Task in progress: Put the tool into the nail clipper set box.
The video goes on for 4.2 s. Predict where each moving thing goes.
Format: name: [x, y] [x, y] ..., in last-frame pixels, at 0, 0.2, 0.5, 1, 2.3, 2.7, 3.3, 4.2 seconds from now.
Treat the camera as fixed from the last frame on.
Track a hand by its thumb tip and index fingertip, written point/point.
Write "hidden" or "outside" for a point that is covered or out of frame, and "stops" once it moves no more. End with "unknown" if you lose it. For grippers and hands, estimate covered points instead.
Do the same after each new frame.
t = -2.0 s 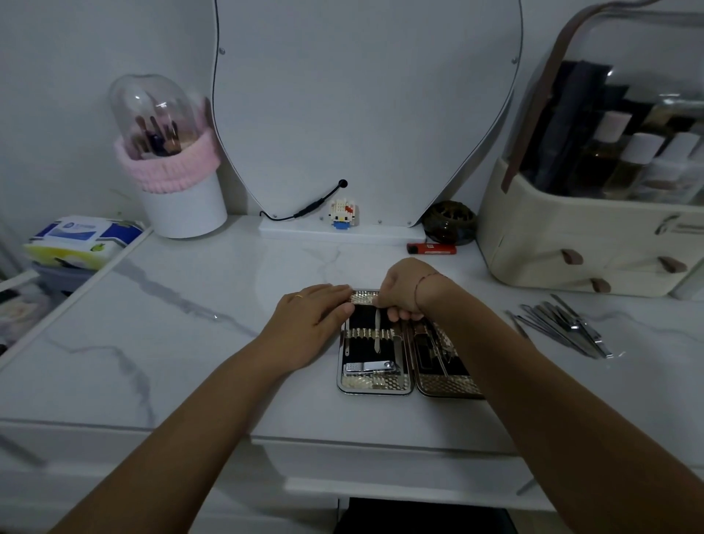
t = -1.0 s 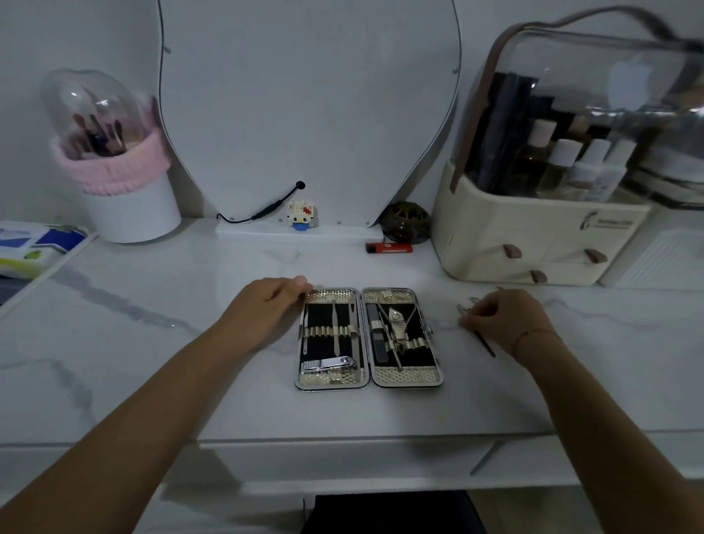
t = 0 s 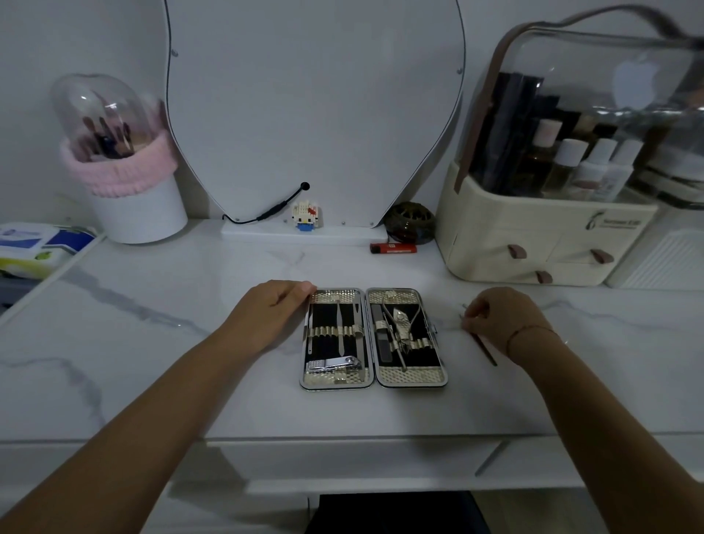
slim steel cuticle knife: [480, 341] [459, 321] [457, 324] [370, 293] [317, 327] stops
thin steel pick: hidden hidden hidden hidden [488, 321] [488, 321] [464, 308] [426, 335]
right hand: [463, 314]/[466, 319] [460, 316]/[459, 321] [463, 312]/[464, 325] [370, 275]/[365, 267] [317, 291]/[329, 314] [464, 289]/[466, 288] [445, 274]/[445, 282] [416, 307]/[413, 306]

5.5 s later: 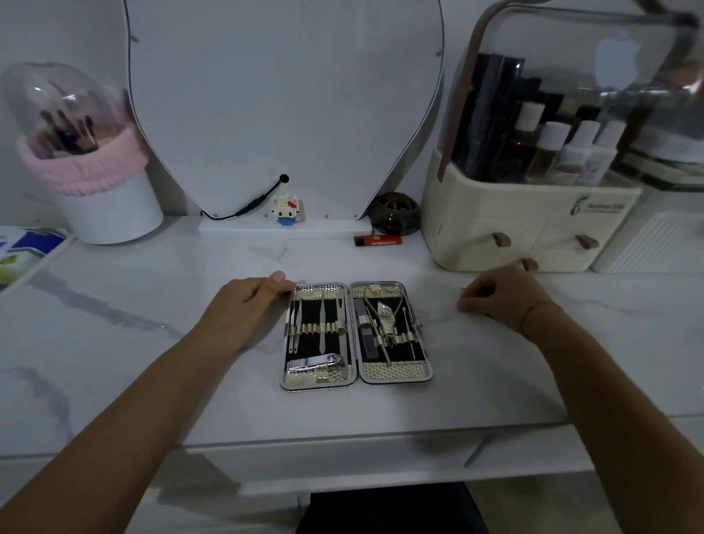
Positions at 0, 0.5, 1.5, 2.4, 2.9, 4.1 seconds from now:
thin steel loop needle: [465, 292] [437, 301] hidden [466, 292] [410, 317] [414, 330]
right hand: [459, 300]/[462, 300] [425, 274]/[421, 277] [462, 267]/[459, 266] [463, 292]/[478, 302] [404, 291]/[402, 286] [410, 299]/[403, 301]

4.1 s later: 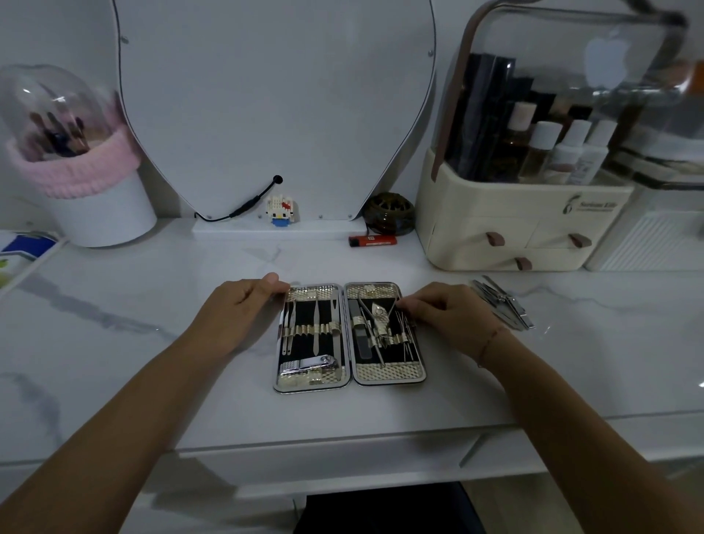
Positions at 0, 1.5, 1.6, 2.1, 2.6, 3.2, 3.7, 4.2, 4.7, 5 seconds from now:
narrow steel nail cleaner: hidden [373, 273] [341, 286] [328, 303] [327, 303] [325, 311] [325, 324] stops
thin steel ear pick: hidden hidden [470, 304] [470, 304] [470, 304] [470, 304] [470, 304] [470, 304] [451, 296] [396, 310]
right hand: [404, 299]/[398, 301] [376, 261]/[369, 251] [343, 269]/[337, 258] [330, 272]/[329, 263] [332, 272]/[333, 266] [318, 280]/[320, 278] [325, 282]/[322, 287] [458, 285]/[463, 285] [438, 279]/[445, 290] [391, 290]/[387, 285]

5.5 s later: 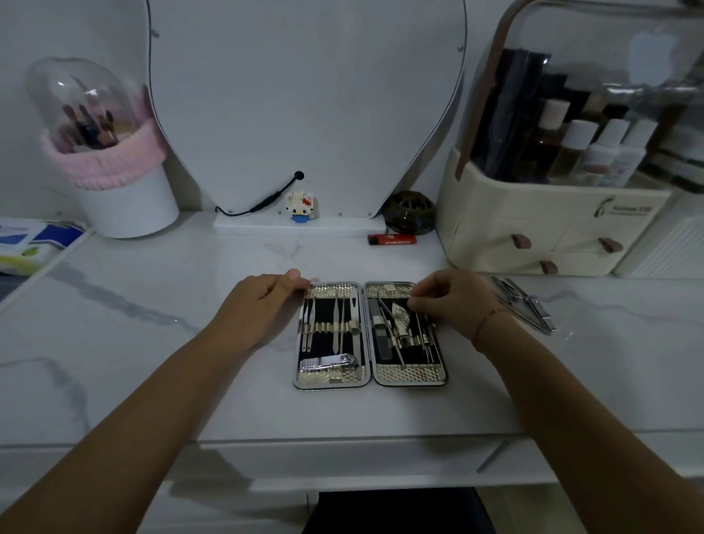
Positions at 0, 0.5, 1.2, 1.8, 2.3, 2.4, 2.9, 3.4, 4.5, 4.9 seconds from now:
thin steel ear pick: [418, 322] [417, 311] [419, 331] [419, 338] stops
slanted steel cuticle blade: hidden hidden hidden hidden [498, 303] [497, 302] [421, 278] [352, 303] [349, 311] [348, 319]
right hand: [407, 300]/[412, 296] [412, 282]/[414, 285] [422, 293]/[418, 299] [471, 286]/[463, 276] [496, 302]/[503, 304] [494, 301]/[500, 304] [421, 266]/[418, 256] [357, 268]/[353, 264] [346, 278]/[342, 279] [353, 277]/[345, 276]

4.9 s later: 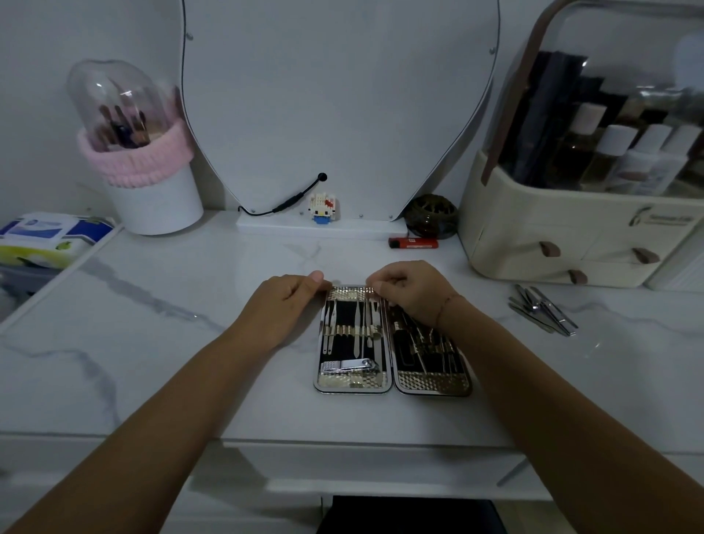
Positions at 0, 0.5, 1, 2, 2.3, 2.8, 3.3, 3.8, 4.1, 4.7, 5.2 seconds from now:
steel cuticle pusher: [533, 313] [533, 313] [533, 311] [422, 289] [347, 309] [340, 310] [338, 327] stops
flat steel nail file: [531, 318] [531, 318] [531, 318] [531, 318] [531, 318] [531, 318] [531, 318] [531, 318] [527, 321] [397, 281] [377, 299]
right hand: [375, 280]/[366, 279] [369, 283]/[365, 289] [523, 299]/[526, 301] [422, 277]/[416, 267] [351, 280]/[350, 274] [342, 279]/[341, 275] [336, 278]/[335, 295] [492, 282]/[494, 280] [526, 316]/[525, 314] [403, 280]/[402, 279] [372, 286]/[370, 286]

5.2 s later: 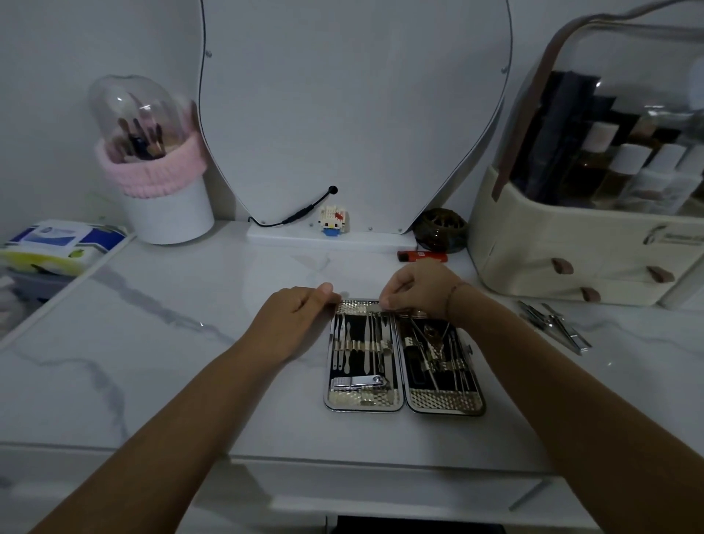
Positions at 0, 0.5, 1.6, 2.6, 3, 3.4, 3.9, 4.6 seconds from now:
flat steel nail file: [387, 314] [402, 310] [382, 328] [384, 346] [384, 346] [384, 346] hidden hidden
flat steel scraper: [546, 329] [546, 329] [546, 329] [535, 328] [531, 327] [526, 324] [366, 318] [353, 341]
right hand: [382, 300]/[379, 300] [395, 299]/[397, 294] [376, 305]/[376, 305] [525, 321]/[524, 314] [517, 318]/[527, 322] [502, 294]/[504, 307] [364, 288]/[365, 282] [348, 293]/[350, 307]

